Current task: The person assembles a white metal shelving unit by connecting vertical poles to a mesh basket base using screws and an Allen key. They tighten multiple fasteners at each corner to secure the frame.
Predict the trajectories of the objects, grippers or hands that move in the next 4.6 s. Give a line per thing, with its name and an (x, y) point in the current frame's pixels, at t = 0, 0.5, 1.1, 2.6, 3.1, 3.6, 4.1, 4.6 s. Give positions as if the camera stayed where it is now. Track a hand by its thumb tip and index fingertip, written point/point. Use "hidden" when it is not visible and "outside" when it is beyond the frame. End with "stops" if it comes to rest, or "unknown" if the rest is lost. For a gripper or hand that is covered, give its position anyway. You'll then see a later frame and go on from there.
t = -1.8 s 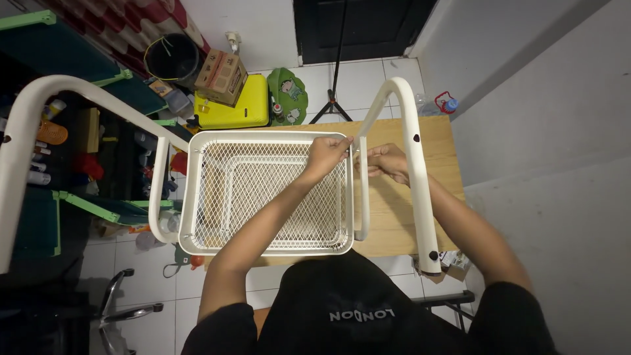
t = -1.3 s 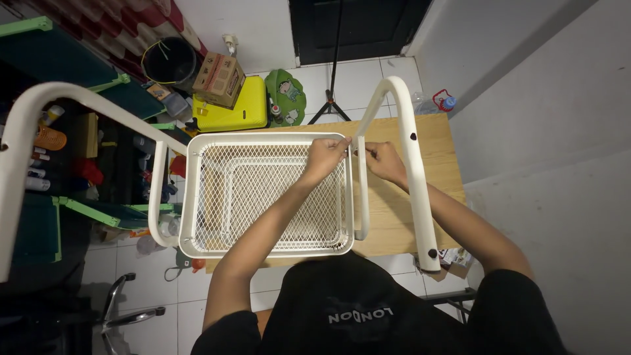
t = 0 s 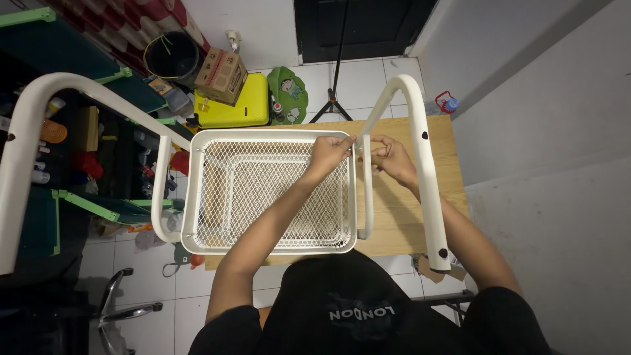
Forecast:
right hand: (367, 156)/(364, 147) (365, 147)/(362, 143) (367, 142)/(361, 146) (365, 151)/(360, 144) (364, 151)/(360, 146) (366, 145)/(359, 144) (363, 151)/(362, 148) (364, 152)/(363, 150)

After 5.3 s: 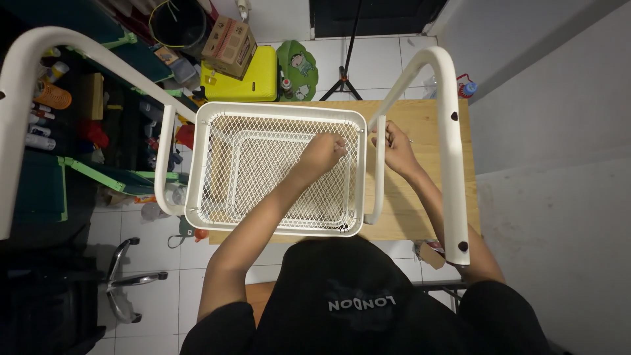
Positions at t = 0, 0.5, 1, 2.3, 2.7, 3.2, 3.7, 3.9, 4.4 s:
left hand: (346, 152)/(343, 147) (355, 134)/(361, 130) (363, 134)/(366, 134) (363, 129)/(361, 130) (363, 132)/(363, 130) (360, 121)/(359, 128) (355, 128)/(356, 126) (344, 115)/(353, 117) (376, 133)/(360, 133)

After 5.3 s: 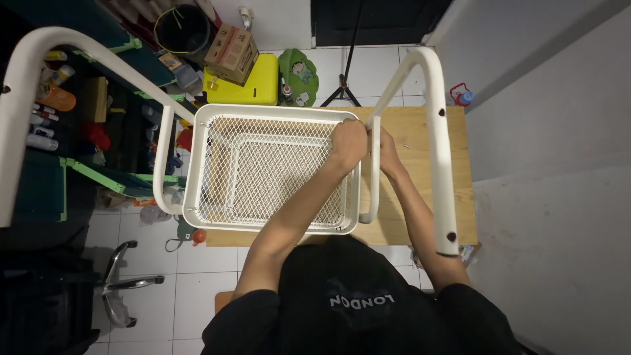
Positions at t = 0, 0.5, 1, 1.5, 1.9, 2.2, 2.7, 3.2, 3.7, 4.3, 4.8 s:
silver screw: hidden hidden hidden hidden (383, 139) (394, 168) (407, 241) (412, 259) (438, 262) (442, 253) (433, 254)
metal Allen key: hidden hidden hidden hidden hidden hidden (433, 245) (440, 262) (471, 268) (464, 251) (470, 255)
small flat wrench: hidden hidden hidden hidden hidden (335, 185) (362, 250) (379, 262) (403, 266) (410, 266) (412, 255)
left hand: (365, 135)/(358, 137) (368, 135)/(355, 138) (370, 132)/(354, 133) (373, 138)/(345, 144) (326, 147)/(331, 146) (358, 185)/(357, 180) (395, 253)/(396, 247) (409, 267)/(406, 259) (435, 272)/(428, 263) (443, 267)/(439, 262) (433, 258)/(424, 249)
right hand: (366, 137)/(366, 136) (371, 134)/(371, 128) (372, 130)/(371, 131) (385, 123)/(375, 128) (392, 135)/(388, 143) (405, 166)/(398, 170) (415, 241)/(412, 235) (414, 258)/(418, 251) (437, 262)/(447, 256) (439, 252)/(437, 244) (440, 255)/(448, 254)

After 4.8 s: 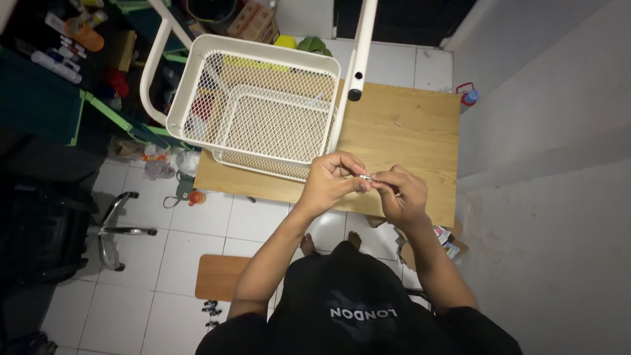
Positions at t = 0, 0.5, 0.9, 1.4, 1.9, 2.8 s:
silver screw: (366, 177) (379, 181) (390, 184) (400, 179) (401, 177) (408, 176)
metal Allen key: (401, 183) (406, 188) (410, 191) (422, 187) stops
small flat wrench: (347, 177) (360, 174) (370, 171) (384, 168) (384, 166) hidden
left hand: (366, 182)/(359, 173) (374, 180)/(369, 175) (385, 190)/(385, 182) (395, 187)/(396, 170) (399, 184)/(399, 168) (406, 180)/(406, 169)
right hand: (372, 179)/(378, 176) (378, 183)/(385, 180) (400, 183)/(398, 187) (415, 178)/(408, 183) (415, 177)/(408, 182) (420, 176)/(412, 181)

